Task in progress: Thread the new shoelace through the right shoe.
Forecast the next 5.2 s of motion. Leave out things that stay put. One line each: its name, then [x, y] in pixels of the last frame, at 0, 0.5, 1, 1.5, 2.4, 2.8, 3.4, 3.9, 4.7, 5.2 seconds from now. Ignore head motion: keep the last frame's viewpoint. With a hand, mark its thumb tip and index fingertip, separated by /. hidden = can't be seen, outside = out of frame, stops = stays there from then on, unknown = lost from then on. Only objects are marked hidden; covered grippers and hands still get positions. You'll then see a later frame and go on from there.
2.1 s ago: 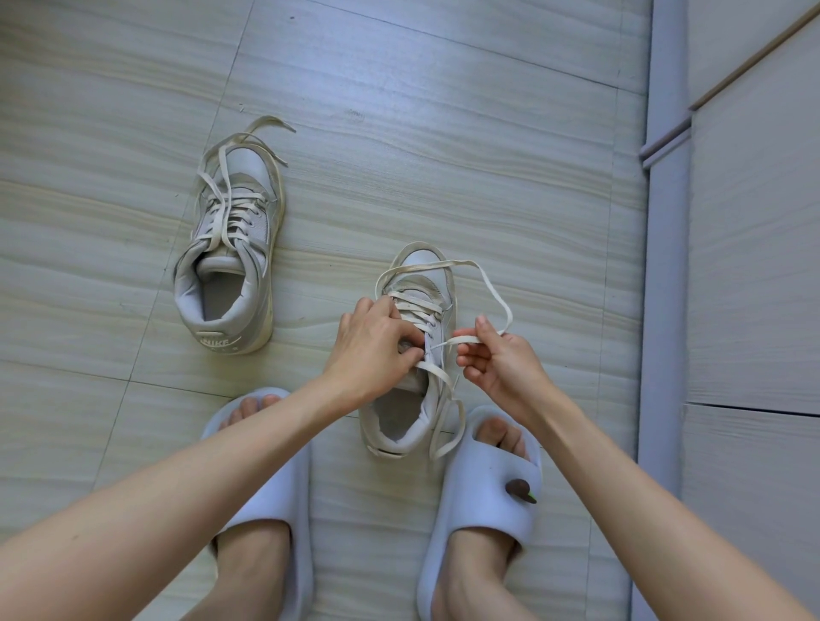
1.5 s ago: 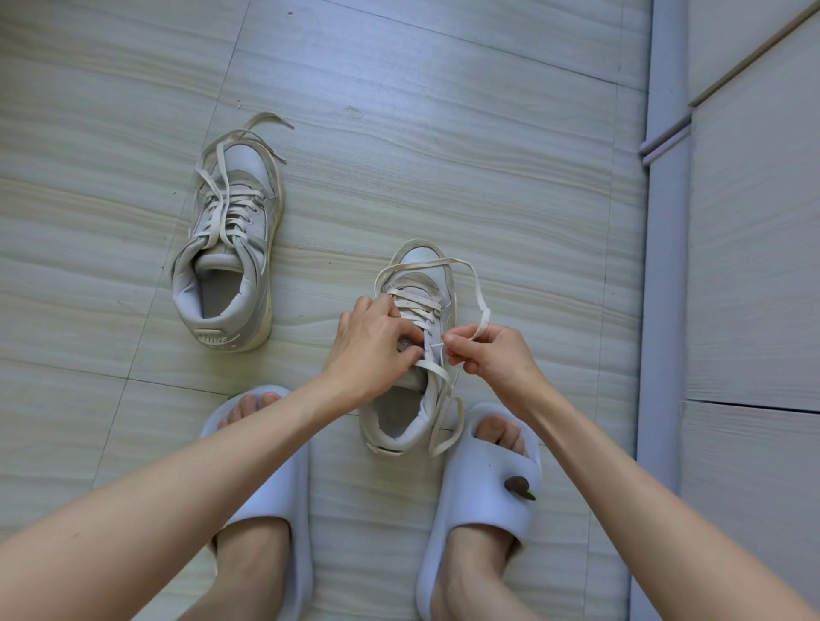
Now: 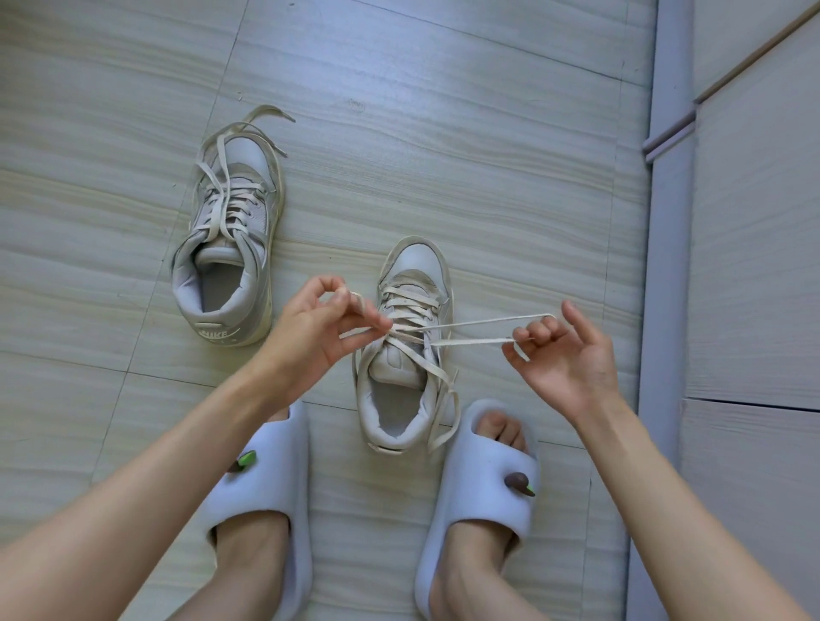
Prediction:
white and grey sneaker: [405, 344] [405, 344] [405, 344] [379, 348] [399, 337] [399, 337] [399, 337] [399, 337] [399, 337] [437, 311]
flat white shoelace: [436, 329] [420, 332] [397, 336] [389, 338] [395, 332] [401, 331] [403, 336] [401, 298] [447, 281] [438, 270]
left hand: [348, 289]/[346, 296] [358, 308]/[354, 313] [315, 245]/[311, 267] [364, 338]/[344, 346] [360, 330]/[346, 358] [359, 324]/[351, 344] [349, 341]/[342, 350] [347, 301]/[340, 305] [315, 337]/[326, 351] [392, 305]/[389, 303]
right hand: [560, 301]/[559, 329] [503, 305]/[494, 338] [440, 341]/[433, 347] [394, 355]/[410, 344] [429, 323]/[449, 333] [453, 329]/[458, 348] [482, 321]/[491, 313] [452, 278]/[438, 290] [519, 227]/[501, 253] [426, 307]/[427, 304]

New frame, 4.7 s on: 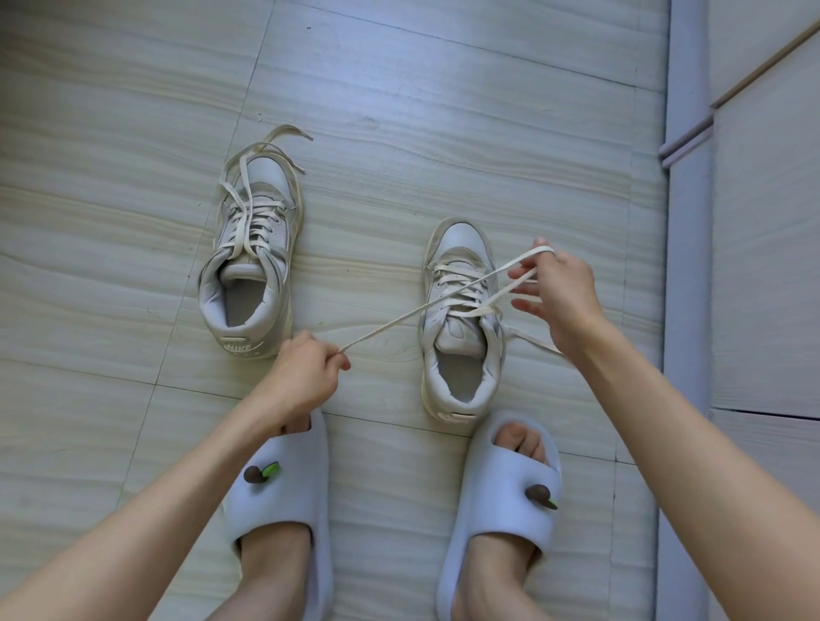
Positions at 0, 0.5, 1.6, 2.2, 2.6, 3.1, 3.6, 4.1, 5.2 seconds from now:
white and grey sneaker: [460, 320] [457, 322] [458, 329] [455, 329] [458, 330] [460, 330] [459, 330] [447, 336] [431, 336]
flat white shoelace: [464, 292] [455, 282] [455, 288] [454, 291] [464, 323] [463, 325] [462, 313] [449, 326] [437, 332]
left hand: [335, 349]/[346, 362] [410, 317]/[407, 315] [432, 329]/[436, 322] [426, 340]/[429, 320] [425, 339]/[424, 317] [421, 340]/[422, 329] [425, 343]/[425, 334] [416, 350]/[415, 344] [397, 332]/[397, 333]
right hand: [536, 238]/[518, 264] [444, 318]/[445, 315] [439, 325]/[432, 318] [454, 331]/[458, 336] [573, 334]/[582, 320] [568, 400]/[556, 407] [452, 340]/[465, 339] [461, 361]/[479, 376] [480, 342]/[484, 368]

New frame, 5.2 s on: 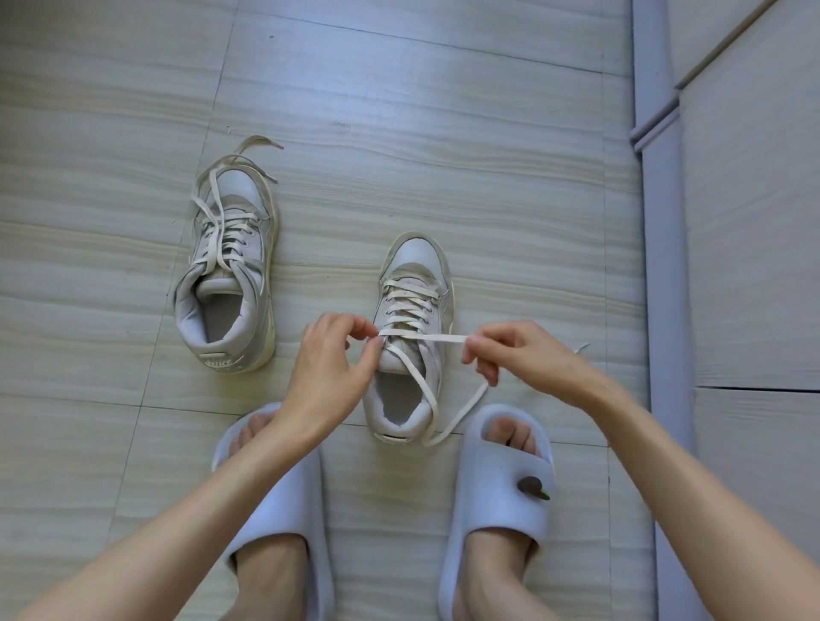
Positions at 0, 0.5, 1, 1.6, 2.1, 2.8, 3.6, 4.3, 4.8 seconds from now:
white and grey sneaker: [409, 337] [410, 331] [410, 331] [410, 338] [409, 338] [410, 337] [393, 331] [395, 319] [408, 315]
flat white shoelace: [416, 333] [461, 284] [426, 277] [421, 293] [419, 292] [417, 294] [405, 327] [388, 317] [394, 296]
left hand: [377, 336]/[377, 336] [460, 301]/[473, 267] [351, 234]/[390, 230] [439, 338]/[417, 355] [427, 341]/[421, 340] [419, 338]/[417, 343] [341, 298]/[343, 308] [295, 247]/[290, 276] [285, 150]/[301, 182]
right hand: [461, 339]/[466, 365] [511, 310]/[497, 331] [496, 355]/[488, 357] [461, 339]/[485, 345] [448, 343]/[449, 347] [430, 341]/[436, 353] [460, 321]/[460, 346] [414, 350]/[431, 320] [454, 299]/[472, 316]

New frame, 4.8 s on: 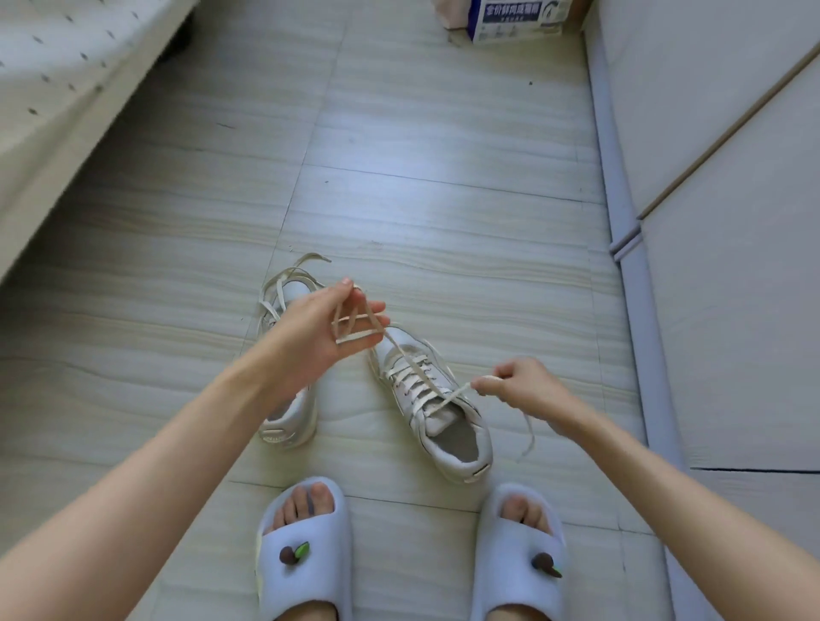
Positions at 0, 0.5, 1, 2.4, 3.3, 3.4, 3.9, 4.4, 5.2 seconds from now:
white and grey sneaker: [290, 361] [290, 361] [278, 352] [301, 415] [297, 421] [296, 424] [301, 439] [301, 435] [318, 440]
flat white shoelace: [420, 379] [419, 346] [395, 358] stops
flat white shoelace: [279, 292] [279, 292] [279, 292] [303, 413] [305, 414] [304, 416] [306, 430] [306, 426] [319, 432]
left hand: [351, 280]/[362, 302] [352, 148]/[367, 154] [264, 368]/[265, 344] [254, 429]/[253, 414] [285, 413]/[290, 407] [287, 420]/[291, 408] [288, 433]/[292, 433] [285, 426]/[286, 405] [279, 428]/[279, 407]
right hand: [470, 383]/[485, 397] [429, 184]/[428, 194] [282, 357]/[298, 347] [321, 414]/[317, 413] [318, 407]/[318, 416] [317, 410]/[315, 418] [322, 424]/[319, 433] [320, 420]/[318, 428] [333, 396]/[360, 433]

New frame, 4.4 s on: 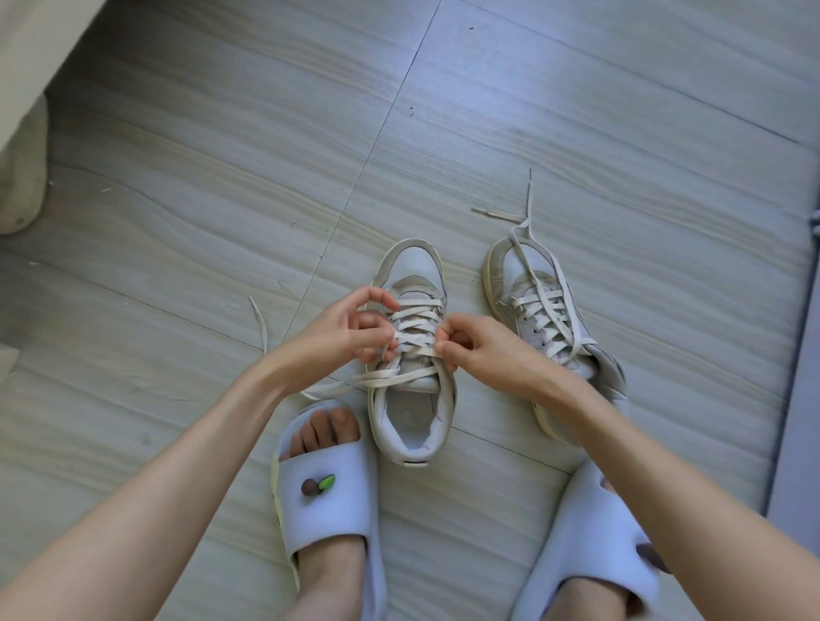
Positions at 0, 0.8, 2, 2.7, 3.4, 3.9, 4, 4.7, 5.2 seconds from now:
white and grey sneaker: [411, 352] [434, 364] [441, 359] [437, 363] stops
flat white shoelace: [413, 342] [429, 353] [436, 349] [436, 351] [432, 356] [434, 351] stops
left hand: [394, 337]/[399, 313] [392, 339]/[397, 314] [381, 330]/[397, 336] [432, 348]/[428, 359] [427, 337]/[400, 354] [420, 328]/[420, 338] [427, 323]/[426, 334] [418, 329]/[418, 344] [431, 354]/[427, 352]
right hand: [435, 341]/[436, 350] [460, 318]/[484, 369] [480, 313]/[496, 359] [446, 349]/[457, 360] [455, 329]/[474, 345] [458, 323]/[480, 357] [457, 310]/[470, 348] [462, 327]/[460, 344] [443, 358]/[446, 350]

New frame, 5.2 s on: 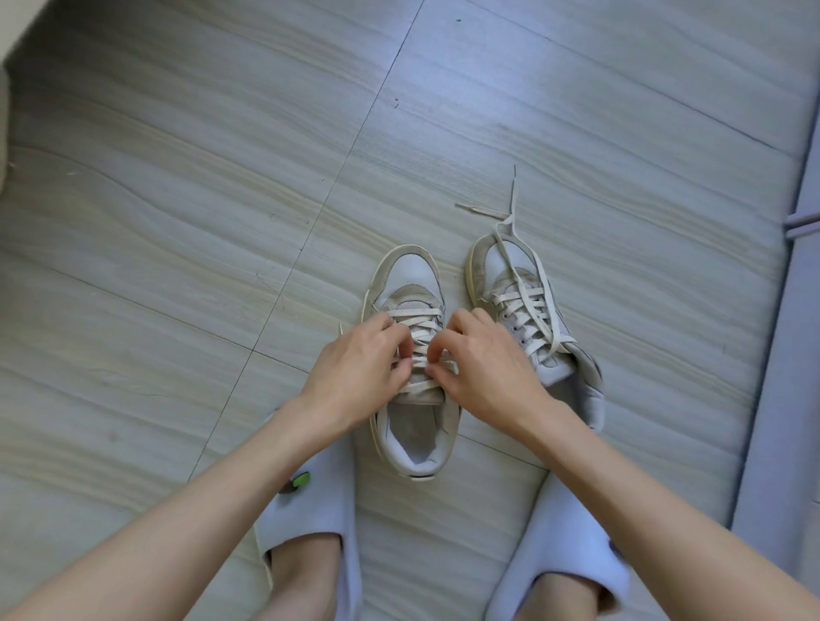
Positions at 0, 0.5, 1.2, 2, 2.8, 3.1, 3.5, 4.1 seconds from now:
white and grey sneaker: [413, 361] [411, 362] [409, 351] [424, 357] [431, 353] [421, 368] [416, 375] [414, 375]
flat white shoelace: [416, 346] [410, 348] [408, 342] [424, 341] [434, 336] [425, 353] [421, 359] [419, 359]
left hand: [410, 350]/[406, 347] [354, 316]/[367, 315] [416, 306]/[406, 313] [421, 301]/[424, 291] [415, 307]/[417, 307] [410, 325]/[411, 329] [405, 325]/[408, 327] [414, 336]/[406, 321]
right hand: [422, 354]/[426, 346] [438, 330]/[436, 335] [420, 325]/[424, 327] [427, 303]/[446, 341] [469, 316]/[466, 318] [455, 338]/[458, 339] [448, 333]/[444, 342] [443, 338]/[444, 341]

